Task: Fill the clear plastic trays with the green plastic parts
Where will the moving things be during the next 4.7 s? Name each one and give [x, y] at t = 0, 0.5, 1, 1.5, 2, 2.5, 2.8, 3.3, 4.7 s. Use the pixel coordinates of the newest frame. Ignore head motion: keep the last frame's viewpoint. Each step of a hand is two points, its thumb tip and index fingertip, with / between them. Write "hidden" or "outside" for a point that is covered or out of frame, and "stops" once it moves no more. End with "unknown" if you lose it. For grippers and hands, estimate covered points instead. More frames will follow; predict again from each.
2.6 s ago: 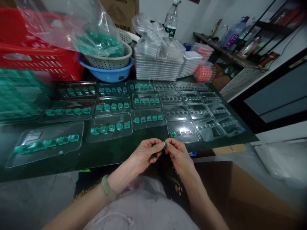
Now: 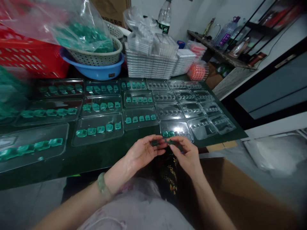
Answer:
green plastic part: [168, 141] [180, 131] [178, 132] [178, 133] [175, 139] [174, 147] [181, 133] stops
green plastic part: [154, 143] [154, 144] [153, 145] [155, 145] hidden hidden hidden [160, 144] [170, 151]
left hand: [157, 136]/[162, 137] [156, 139]/[160, 139] [156, 140]/[160, 139] [156, 140]/[161, 140] [172, 138]/[175, 139] [174, 143]/[175, 149] [171, 142]/[174, 144] [163, 137]/[169, 137] [173, 150]/[177, 151]
right hand: [172, 146]/[170, 140] [181, 131]/[181, 130] [180, 130]/[178, 131] [180, 131]/[179, 133] [179, 139]/[174, 136] [177, 149]/[175, 144] [183, 135]/[181, 132] [178, 133]/[175, 132] [174, 149]/[170, 149]

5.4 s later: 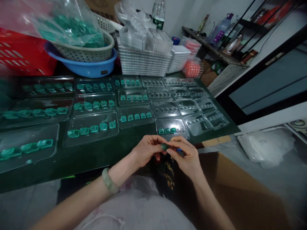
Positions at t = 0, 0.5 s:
green plastic part: [164, 147] [183, 135]
right hand: [171, 149]/[167, 144] [184, 138]/[182, 134]

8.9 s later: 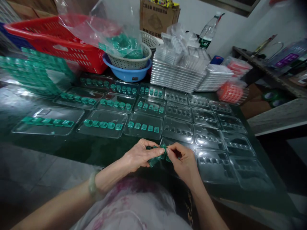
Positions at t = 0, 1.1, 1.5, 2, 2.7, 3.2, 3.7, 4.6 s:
handful of green plastic parts: [155, 157] [155, 163] [158, 165] [143, 147] [152, 155] [179, 174] [181, 171] [182, 171]
green plastic part: [164, 148] [164, 153] [167, 157] [192, 163] [192, 166] [195, 172] [194, 171] [193, 167]
left hand: [164, 149]/[159, 148] [164, 152]/[160, 151] [169, 160]/[169, 162] [147, 137]/[150, 139] [159, 145]/[161, 148] [193, 171]/[194, 169] [191, 173]/[194, 177] [192, 163]/[190, 163]
right hand: [169, 151]/[166, 154] [167, 159]/[164, 150] [170, 163]/[168, 156] [197, 168]/[194, 164] [196, 170]/[193, 166] [201, 172]/[194, 167] [193, 178]/[191, 168] [196, 175]/[195, 164]

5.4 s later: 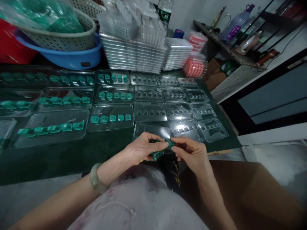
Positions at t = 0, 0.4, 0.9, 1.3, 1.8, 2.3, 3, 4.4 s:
clear plastic tray: [153, 130] [153, 130] [153, 130] [153, 130] [153, 130] [151, 139] [151, 138] [149, 141]
handful of green plastic parts: [157, 152] [135, 144] [131, 143] [132, 145] [129, 146] [132, 152] [167, 158] [128, 158]
green plastic part: [170, 144] [169, 142] [165, 142] [165, 142] [165, 141] [166, 141] [167, 139] [156, 145]
left hand: [167, 143]/[164, 142] [143, 131]/[143, 135] [140, 131]/[141, 135] [140, 133]/[142, 135] [138, 135]/[139, 136] [142, 143]/[145, 142] [175, 153]/[171, 140] [138, 151]/[141, 149]
right hand: [174, 148]/[172, 140] [174, 145]/[169, 140] [171, 144]/[164, 139] [170, 144]/[162, 141] [172, 147]/[166, 132] [172, 140]/[165, 136] [172, 137]/[169, 138] [159, 146]/[160, 149]

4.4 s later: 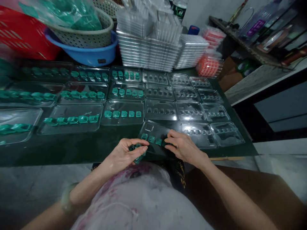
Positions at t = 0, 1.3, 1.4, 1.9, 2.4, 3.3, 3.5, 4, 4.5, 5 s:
handful of green plastic parts: [138, 153] [125, 141] [120, 138] [100, 127] [78, 115] [122, 119] [122, 120] [120, 122] [122, 125] [110, 120]
green plastic part: hidden hidden hidden hidden hidden [129, 110] [130, 109] [126, 111] [128, 117] [137, 123]
left hand: [148, 147]/[150, 145] [127, 128]/[133, 128] [123, 126]/[130, 125] unknown
right hand: [168, 145]/[168, 147] [181, 137]/[175, 135] [177, 134]/[172, 134] [125, 38]/[126, 40] outside [134, 109]/[131, 110] [135, 106]/[134, 109] [134, 114]/[124, 107] [134, 121]/[130, 121] [140, 123]/[140, 127]

